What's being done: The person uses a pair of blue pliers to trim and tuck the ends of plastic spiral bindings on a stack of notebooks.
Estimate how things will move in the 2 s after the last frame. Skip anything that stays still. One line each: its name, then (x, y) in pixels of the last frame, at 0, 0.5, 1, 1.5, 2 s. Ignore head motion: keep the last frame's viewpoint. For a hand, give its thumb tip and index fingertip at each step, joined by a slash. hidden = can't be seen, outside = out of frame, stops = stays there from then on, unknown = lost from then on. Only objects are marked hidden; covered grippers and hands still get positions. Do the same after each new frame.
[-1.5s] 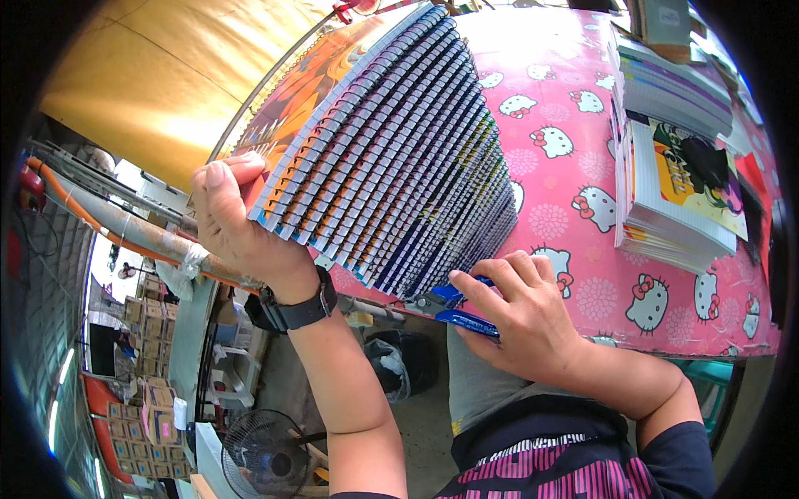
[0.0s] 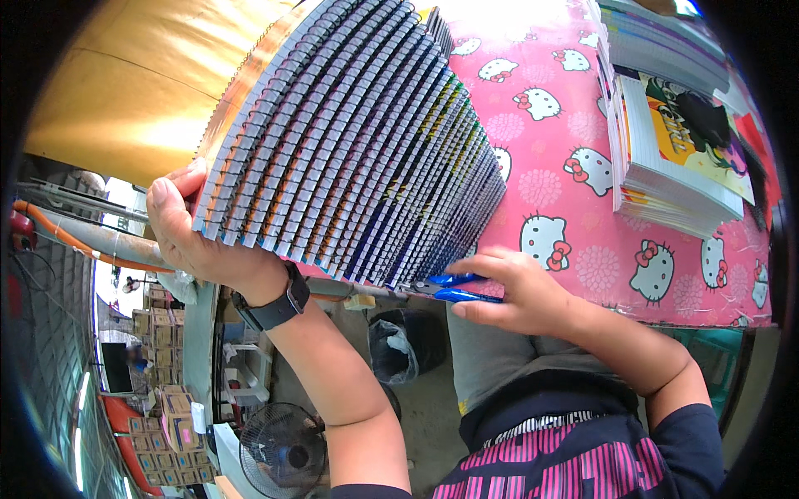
right hand: (461, 311)/(456, 275) (465, 307)/(452, 263) (470, 305)/(454, 261) (457, 308)/(460, 299) (463, 317)/(460, 289)

